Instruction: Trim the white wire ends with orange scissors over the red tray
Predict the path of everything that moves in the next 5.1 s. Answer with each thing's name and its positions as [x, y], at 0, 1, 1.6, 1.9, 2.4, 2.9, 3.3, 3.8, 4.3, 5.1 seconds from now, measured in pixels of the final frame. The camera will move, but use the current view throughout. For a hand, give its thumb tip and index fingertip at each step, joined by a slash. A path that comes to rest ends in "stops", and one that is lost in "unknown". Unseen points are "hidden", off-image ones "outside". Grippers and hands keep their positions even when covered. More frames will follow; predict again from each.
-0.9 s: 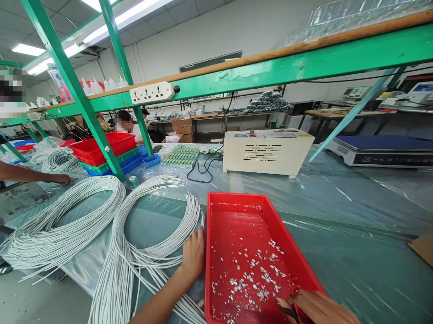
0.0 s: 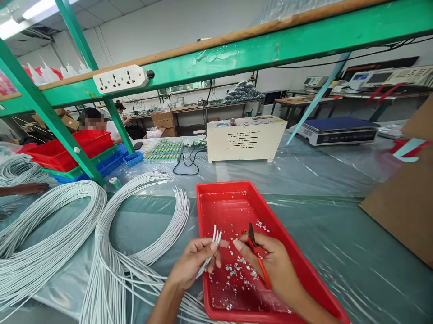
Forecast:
orange-handled scissors: [257, 253] [241, 250] [253, 254] [253, 243] [240, 269] [248, 254] [251, 279] [245, 291] stops
small bunch of white wires: [212, 249] [218, 253] [220, 249] [215, 263] [209, 244] [206, 242] [206, 239] [202, 238] stops
left hand: [219, 242]/[231, 246] [234, 264]/[233, 257] [226, 251]/[230, 258] [224, 258]/[231, 267] [222, 245]/[221, 243] [216, 239]/[220, 241] [212, 240]/[220, 237] [208, 239]/[215, 236] stops
right hand: [235, 242]/[239, 251] [227, 239]/[236, 251] [234, 243]/[238, 250] [240, 236]/[244, 242] [229, 258]/[233, 271] [240, 250]/[248, 259] [232, 280]/[243, 289] [239, 282]/[251, 318] [239, 285]/outside [233, 275]/outside

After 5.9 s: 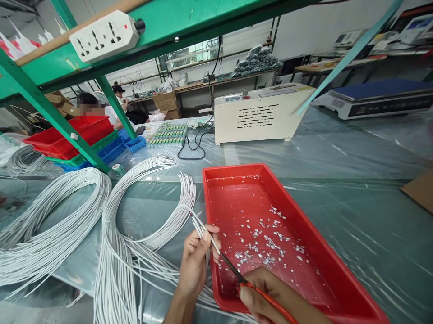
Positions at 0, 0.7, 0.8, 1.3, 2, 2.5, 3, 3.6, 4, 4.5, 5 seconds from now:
orange-handled scissors: [253, 288] [249, 286] [246, 283] [253, 287] [252, 287] [247, 285] [253, 271] [262, 267] [280, 254] [270, 250] [267, 249]
small bunch of white wires: [202, 229] [201, 229] [201, 229] [201, 230] [201, 231] [202, 231] [207, 233] [213, 246] [225, 246] stops
left hand: [209, 231]/[217, 230] [208, 231]/[216, 231] [209, 231]/[217, 232] [208, 232]/[217, 230] [210, 233]/[219, 232] [214, 233]/[222, 236] [215, 235]/[222, 232] [227, 245]/[236, 234] [240, 244]/[248, 248] [238, 244]/[243, 247] [236, 244]/[240, 248]

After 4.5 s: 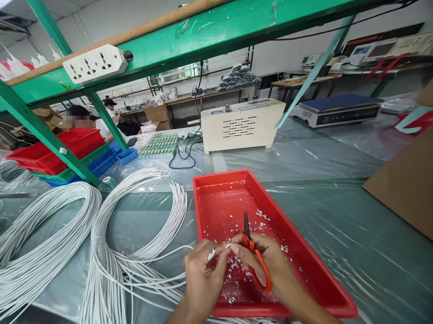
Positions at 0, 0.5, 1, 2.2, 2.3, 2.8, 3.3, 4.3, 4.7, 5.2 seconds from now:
orange-handled scissors: [252, 251] [250, 251] [249, 248] [255, 251] [255, 251] [233, 280] [247, 287] [244, 290] [243, 289] [246, 284]
small bunch of white wires: [212, 254] [213, 254] [213, 249] [216, 256] [216, 256] [210, 241] [199, 238] [200, 238] [200, 238] [203, 240]
left hand: [225, 249]/[230, 251] [224, 248]/[228, 252] [224, 246]/[233, 251] [227, 252]/[234, 254] [228, 251]/[233, 251] [222, 238]/[231, 256] [208, 236]/[221, 247] [210, 238]/[222, 257] [210, 236]/[223, 254] [212, 237]/[224, 258]
right hand: [228, 250]/[229, 248] [225, 247]/[229, 250] [226, 244]/[234, 252] [232, 246]/[238, 256] [233, 243]/[241, 256] [243, 265]/[233, 272] [232, 281]/[244, 311] [232, 279]/[250, 323] [227, 278]/[248, 318] [223, 280]/[252, 291]

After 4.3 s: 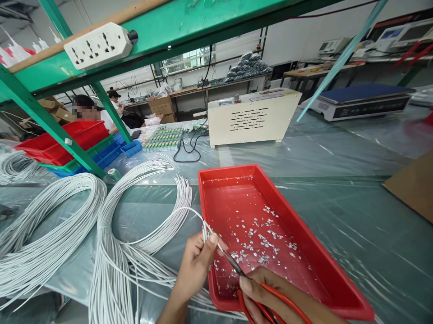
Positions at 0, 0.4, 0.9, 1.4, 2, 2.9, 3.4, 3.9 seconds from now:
orange-handled scissors: [252, 286] [251, 285] [254, 280] [247, 266] [244, 268] [255, 265] [247, 263] [249, 258]
small bunch of white wires: [206, 232] [206, 232] [209, 234] [213, 243] [216, 247] [211, 238] [213, 241] [212, 242]
left hand: [217, 233]/[229, 252] [217, 231]/[230, 249] [219, 232]/[231, 253] [224, 239]/[219, 261] [228, 241]/[225, 265] [221, 237]/[236, 251] [226, 241]/[237, 253] [224, 241]/[232, 244]
right hand: [240, 275]/[257, 319] [234, 274]/[255, 314] [229, 274]/[259, 287] [242, 266]/[239, 273] [250, 269]/[243, 274] [239, 253]/[248, 273] [248, 266]/[256, 269] [236, 259]/[237, 262]

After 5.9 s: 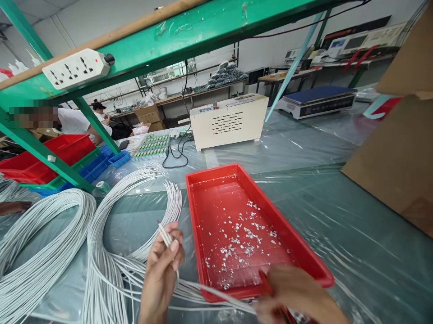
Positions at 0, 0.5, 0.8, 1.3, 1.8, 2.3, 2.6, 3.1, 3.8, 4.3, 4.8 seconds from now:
orange-handled scissors: [272, 293] [272, 301] [237, 261] [235, 234] [224, 280] [236, 278] [231, 274] [244, 254] [242, 265] stops
small bunch of white wires: [166, 238] [206, 250] [210, 253] [196, 262] [190, 246] [191, 245] [197, 246] [200, 254] stops
left hand: [177, 240]/[176, 225] [216, 258]/[217, 264] [220, 261]/[226, 264] [212, 263]/[216, 260] [201, 245]/[207, 244] [198, 245]/[206, 249] [205, 248]/[213, 267] [217, 249]/[225, 255] [219, 254]/[222, 264] stops
right hand: [257, 305]/outside [268, 298]/[256, 302] [221, 258]/[227, 267] [219, 227]/[223, 234] [226, 266]/[218, 275] [217, 274]/[222, 276] [227, 264]/[216, 269] [223, 248]/[228, 255] [225, 263]/[248, 271] [224, 261]/[247, 270] [233, 257]/[246, 267]

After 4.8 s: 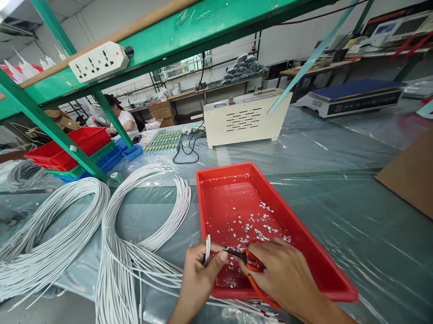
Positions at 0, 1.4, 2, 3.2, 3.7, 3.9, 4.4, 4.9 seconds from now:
orange-handled scissors: [250, 264] [246, 240] [246, 257] hidden hidden hidden [248, 291] [246, 288]
small bunch of white wires: [208, 249] [212, 264] [200, 243] [197, 240] [197, 241] stops
left hand: [227, 250]/[230, 259] [227, 259]/[230, 253] [211, 241]/[217, 248] [205, 238]/[213, 243] [209, 238]/[216, 245] [211, 240]/[219, 245] [210, 242]/[218, 247] [214, 243]/[216, 255]
right hand: [242, 255]/[254, 266] [227, 232]/[234, 240] [220, 250]/[229, 261] unknown

